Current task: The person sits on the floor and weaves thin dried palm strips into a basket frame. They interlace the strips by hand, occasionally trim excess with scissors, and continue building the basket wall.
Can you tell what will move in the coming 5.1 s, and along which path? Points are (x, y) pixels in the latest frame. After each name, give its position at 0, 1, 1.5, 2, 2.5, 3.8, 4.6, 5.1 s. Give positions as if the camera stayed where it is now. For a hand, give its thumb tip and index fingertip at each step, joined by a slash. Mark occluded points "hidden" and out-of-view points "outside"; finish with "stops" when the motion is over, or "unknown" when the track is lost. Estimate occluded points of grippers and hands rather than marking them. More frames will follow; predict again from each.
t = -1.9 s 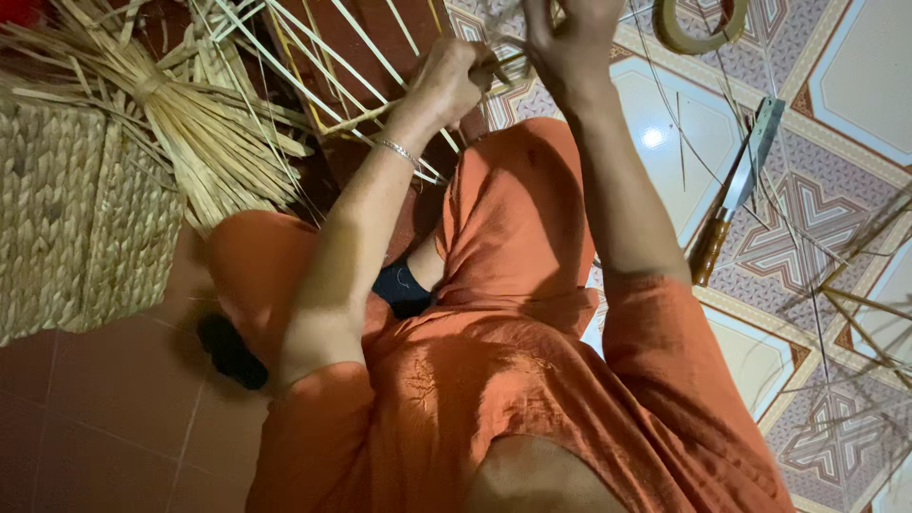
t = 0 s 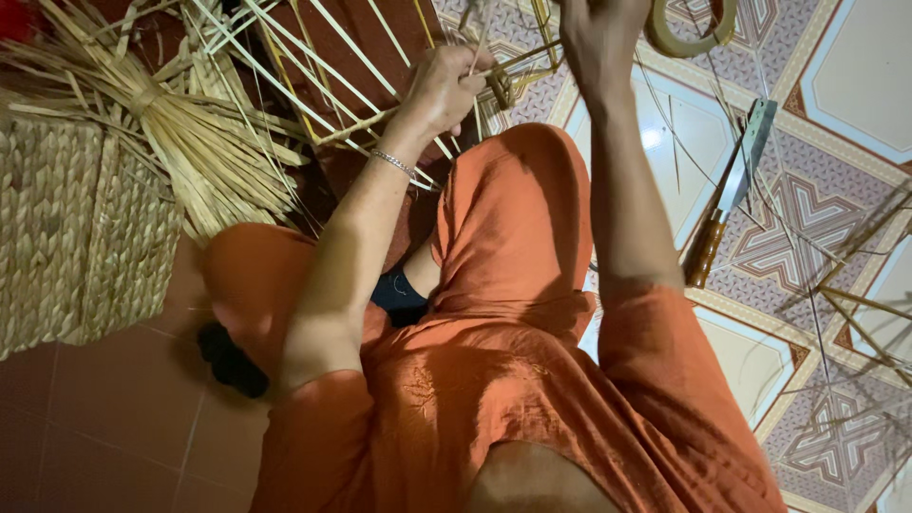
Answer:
tan dried palm strip: (480, 29) (543, 125) (565, 177) (567, 195) (558, 195) (503, 215) (394, 204) (563, 222)
tan dried palm strip: hidden hidden hidden hidden hidden (609, 132) (628, 132) (640, 132)
left hand: (478, 77)/(488, 63) (478, 75)/(465, 31) (526, 184)/(531, 173) (566, 203)/(560, 199) (573, 237)/(572, 244) (494, 229)/(493, 234) (383, 210)/(384, 227) (570, 289)/(577, 252)
right hand: outside/(551, 16) (592, 175)/(596, 176) (620, 223)/(607, 238) (609, 243)/(611, 249) (591, 247)/(593, 241) (639, 125)/(640, 142) unknown

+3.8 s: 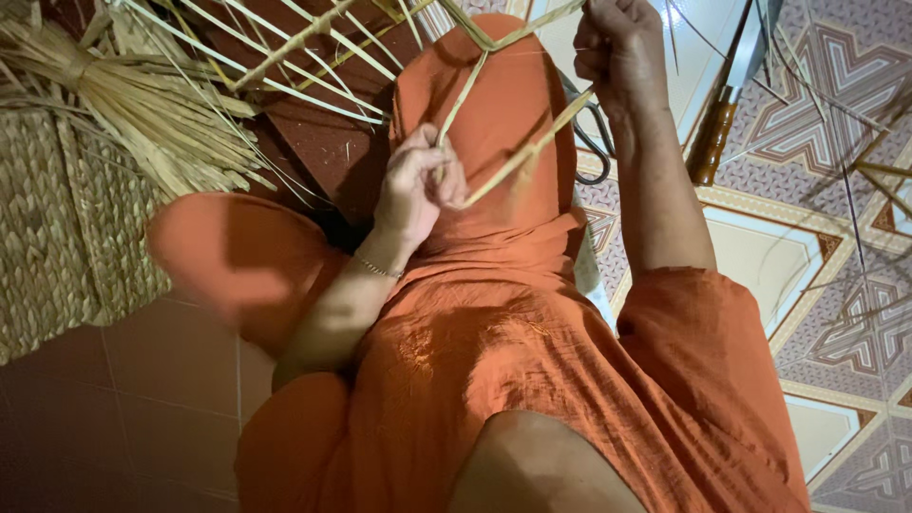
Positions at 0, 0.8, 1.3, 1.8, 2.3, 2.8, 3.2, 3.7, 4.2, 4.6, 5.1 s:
black metal scissors: (587, 131) (587, 131) (587, 131) (587, 131) (587, 131) (587, 131) (587, 131) (594, 123) (630, 141) (466, 106) (463, 85)
tan dried palm strip: (445, 135) (318, 141) (518, 134) (523, 241) (517, 249) (514, 141) (530, 144) (515, 142) (508, 135) (511, 249) (514, 252)
tan dried palm strip: (563, 14) (587, 10) (603, 8) stops
left hand: (438, 153)/(437, 160) (309, 151)/(314, 169) (533, 208)/(536, 166) (397, 8)/outside outside outside outside outside outside (422, 3)/outside (424, 11)/outside

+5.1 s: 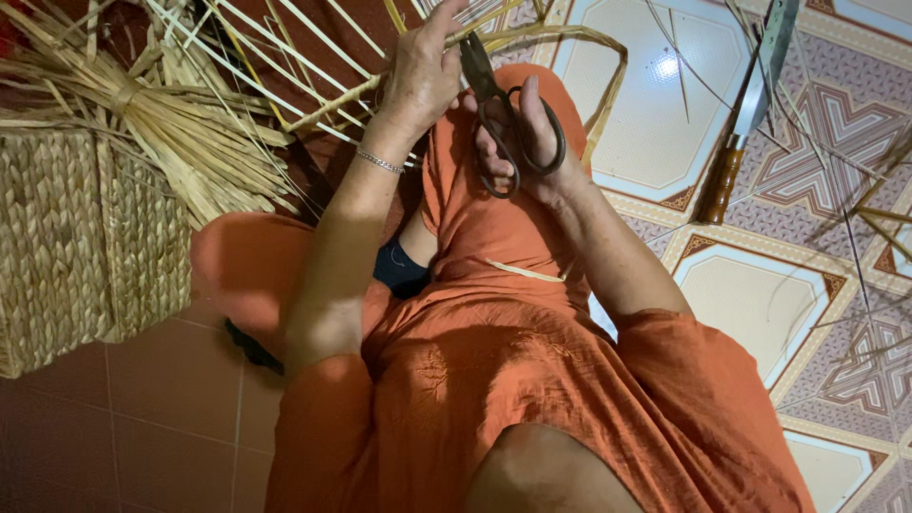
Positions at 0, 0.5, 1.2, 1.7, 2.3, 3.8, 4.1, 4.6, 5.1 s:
tan dried palm strip: (533, 274) (534, 274) (534, 275) (531, 275) (533, 275) (565, 165) stops
left hand: (455, 48)/outside (440, 44)/outside (453, 26)/outside (455, 24)/outside (453, 25)/outside (459, 27)/(460, 6) (458, 28)/(462, 23) stops
right hand: (541, 77)/(463, 103) (543, 81)/(463, 103) (543, 77)/(462, 104) (515, 87)/(460, 111) (518, 64)/(460, 130) (516, 78)/(448, 104) (518, 75)/(455, 110) (510, 77)/(456, 117) (508, 73)/(453, 87)

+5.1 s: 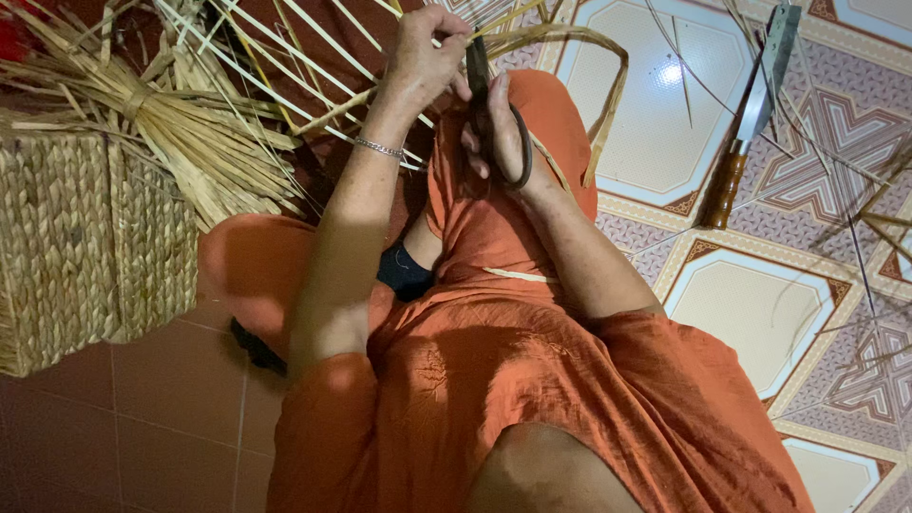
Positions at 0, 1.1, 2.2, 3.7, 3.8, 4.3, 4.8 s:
black metal scissors: (490, 108) (708, 105) (663, 156) stops
tan dried palm strip: (556, 171) (556, 171) (550, 289) (499, 297) (498, 297) (493, 290) (494, 289)
tan dried palm strip: (621, 50) (625, 62) (678, 21) stops
left hand: (462, 33)/(465, 30) (464, 39)/(464, 38) (453, 29)/(452, 39) (455, 62)/(458, 34) (440, 78)/(451, 39) (213, 89)/(219, 93) (219, 40)/(214, 37)
right hand: (507, 78)/(453, 91) (720, 89)/(695, 82) (483, 76)/(489, 69) (475, 82)/(480, 85) (475, 82)/(482, 85) (475, 75)/(486, 82) (478, 79)/(490, 82)

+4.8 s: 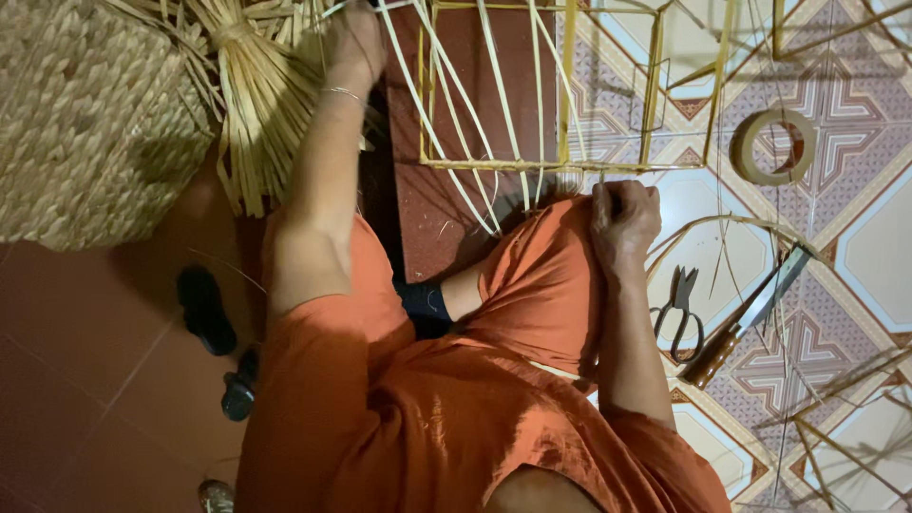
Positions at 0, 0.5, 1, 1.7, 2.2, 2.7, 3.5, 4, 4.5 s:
tan dried palm strip: (556, 370) (553, 369) (557, 366) (572, 371) (563, 368) (571, 369) (641, 272) (639, 209) (637, 150)
pale thin palm strip: (339, 9) (236, 48) (151, 131) (618, 114) (588, 131) (586, 127) (614, 112) (608, 107) (607, 105)
left hand: (370, 27)/(366, 23) (188, 108)/(191, 112) (186, 159)/(177, 146) (625, 121)/(624, 115) (610, 83)/(606, 89) (605, 66)/(599, 84) (619, 123)/(617, 122) (607, 142)/(624, 118) (598, 138)/(607, 136)
right hand: (600, 187)/(609, 194) (605, 183)/(614, 191) (609, 181)/(617, 182) (611, 189)/(612, 191) (612, 178)/(615, 180) (627, 175)/(634, 186) (642, 172)/(635, 172) unknown

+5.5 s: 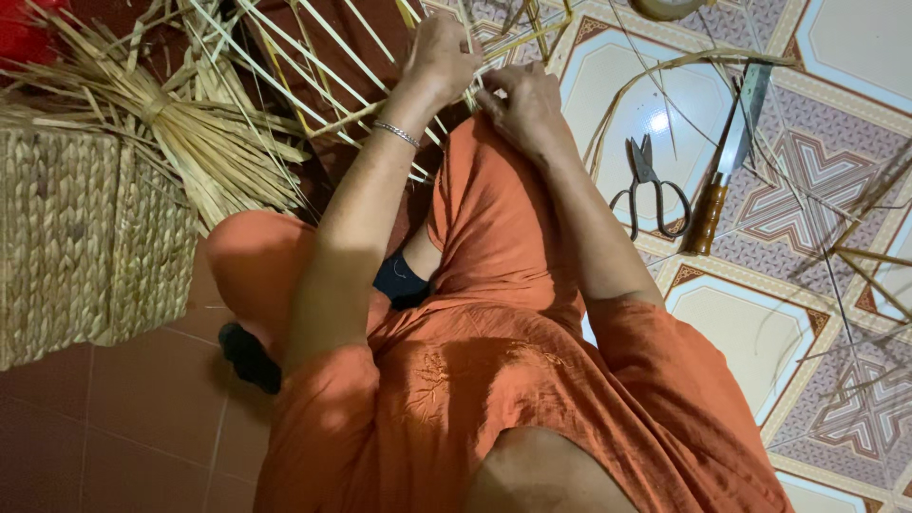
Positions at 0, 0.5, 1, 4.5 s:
tan dried palm strip: (504, 36) (504, 36) (501, 33) (507, 63)
pale thin palm strip: (466, 26) (460, 31) (459, 24) (482, 35)
right hand: (481, 88)/(486, 85) (471, 94)/(482, 94) (499, 88)/(498, 97) (540, 14)/(555, 42)

